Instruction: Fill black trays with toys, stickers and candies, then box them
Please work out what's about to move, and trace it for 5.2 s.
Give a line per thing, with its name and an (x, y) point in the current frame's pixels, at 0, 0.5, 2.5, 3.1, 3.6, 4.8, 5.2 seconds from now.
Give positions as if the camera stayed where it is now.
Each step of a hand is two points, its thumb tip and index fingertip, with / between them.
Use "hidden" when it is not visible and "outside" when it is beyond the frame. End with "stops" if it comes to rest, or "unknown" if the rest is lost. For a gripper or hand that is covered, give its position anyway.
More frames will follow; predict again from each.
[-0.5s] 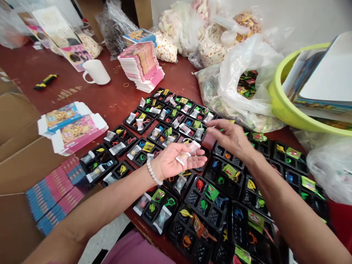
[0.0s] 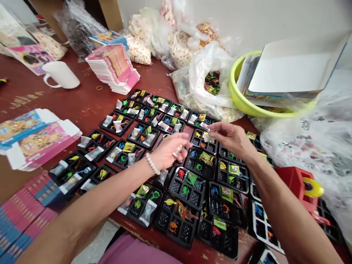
small white candy packet: (207, 136) (213, 143) stops
small white candy packet: hidden hidden hidden (230, 123) hidden (233, 132) (233, 132)
left hand: (188, 142)/(188, 135) (207, 128)/(210, 126) (203, 136)/(203, 133) (234, 126)/(235, 121) (218, 124)/(216, 127) (228, 129)/(229, 126) (260, 142)/(263, 135)
right hand: (208, 134)/(205, 130) (213, 136)/(209, 136) (303, 147)/(296, 147) (235, 122)/(232, 122) (237, 128)/(229, 126) (282, 141)/(281, 137) (296, 137)/(301, 141)

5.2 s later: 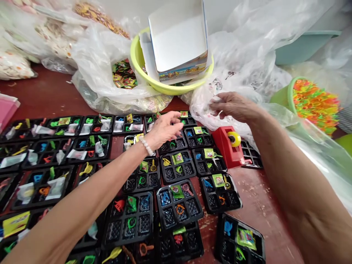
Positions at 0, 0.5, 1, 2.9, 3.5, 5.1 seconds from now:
handful of white candy packets: (216, 101) (167, 123) (153, 122) hidden hidden hidden
left hand: (181, 125)/(183, 116) (173, 123)/(172, 114) (158, 123)/(156, 116) (127, 175)/(129, 179) (123, 179)/(129, 171) (161, 137)/(172, 144)
right hand: (206, 106)/(211, 108) (173, 106)/(173, 114) (182, 113)/(174, 108) unknown

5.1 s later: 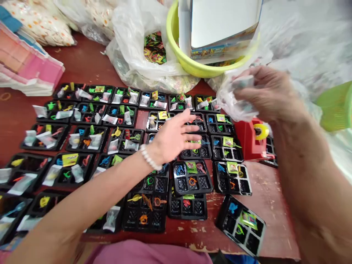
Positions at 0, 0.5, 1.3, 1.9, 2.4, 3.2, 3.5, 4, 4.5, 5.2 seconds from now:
handful of white candy packets: (243, 92) (180, 138) (165, 171) (95, 199) (87, 208) (105, 206) (109, 199) (116, 205) (80, 206) (122, 221)
left hand: (191, 111)/(198, 120) (157, 117)/(172, 124) (150, 148)/(159, 156) (94, 186)/(102, 175) (85, 192)/(96, 184) (107, 189)/(115, 187) (111, 184)/(116, 179) (125, 187)/(125, 190) (91, 192)/(93, 186) (135, 217)/(140, 205)

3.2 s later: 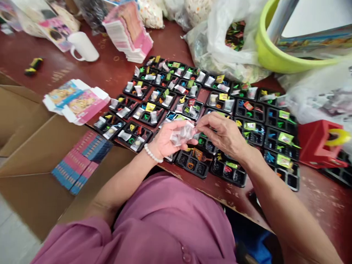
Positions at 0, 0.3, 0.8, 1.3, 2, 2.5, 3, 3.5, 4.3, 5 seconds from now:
handful of white candy packets: (182, 135) (183, 133) (188, 138) (168, 128) (194, 147) (191, 144) (207, 159) (203, 147) (208, 144) (219, 164)
left hand: (188, 123)/(193, 124) (187, 123)/(192, 121) (198, 128)/(198, 129) (178, 121)/(177, 120) (208, 145)/(206, 143) (204, 140)/(205, 138) (224, 162)/(220, 167) (212, 139)/(219, 140) (221, 144)/(221, 140) (242, 158)/(241, 152)
right hand: (200, 127)/(199, 131) (223, 133)/(221, 138) (199, 132)/(192, 128) (197, 146)/(192, 149) (204, 138)/(200, 138) (216, 160)/(209, 163) (217, 146)/(217, 151) (230, 158)/(228, 160) (255, 140)/(247, 139) (255, 148)/(252, 151)

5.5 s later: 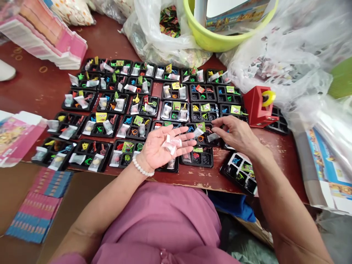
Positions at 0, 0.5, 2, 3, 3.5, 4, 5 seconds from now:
black tray with toys and green sticker: (240, 172) (240, 172) (247, 168) (237, 164) stops
handful of white candy packets: (172, 144) (186, 152) hidden hidden hidden hidden hidden
handful of white candy packets: hidden hidden hidden hidden hidden (285, 66) (188, 106)
small white candy packet: hidden hidden (273, 173) (250, 173) stops
left hand: (174, 127)/(188, 128) (185, 160)/(199, 135) (236, 172)/(232, 181) (168, 139)/(176, 134) (163, 130)/(171, 122) (166, 124)/(170, 120) (185, 94)/(190, 94)
right hand: (214, 127)/(211, 126) (195, 144)/(186, 143) (271, 172)/(271, 165) (275, 65)/(286, 58) (261, 74)/(272, 71) (284, 62)/(287, 60) (187, 102)/(180, 89)

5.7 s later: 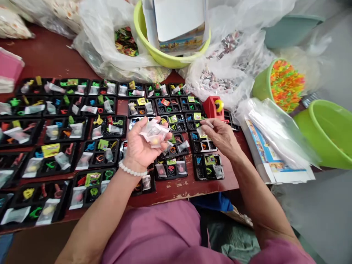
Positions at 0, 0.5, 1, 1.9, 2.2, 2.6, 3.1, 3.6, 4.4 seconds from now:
handful of white candy packets: (154, 134) (173, 150) (177, 163) (145, 156) (143, 145) (156, 152) (158, 151) (150, 154) (153, 154)
small white candy packet: (207, 123) (206, 170) (205, 170) stops
left hand: (149, 116)/(158, 119) (170, 136)/(180, 139) (183, 143)/(184, 147) (146, 138)/(156, 141) (139, 131)/(149, 132) (156, 136)/(164, 139) (159, 136)/(166, 138) (149, 134)/(160, 137) (152, 133)/(160, 138)
right hand: (202, 124)/(201, 123) (204, 162)/(203, 155) (182, 151)/(179, 149) (166, 120)/(163, 121) (154, 135)/(151, 130) (165, 141)/(165, 144) (163, 155)/(163, 154) (185, 117)/(186, 119) (158, 139)/(160, 142)

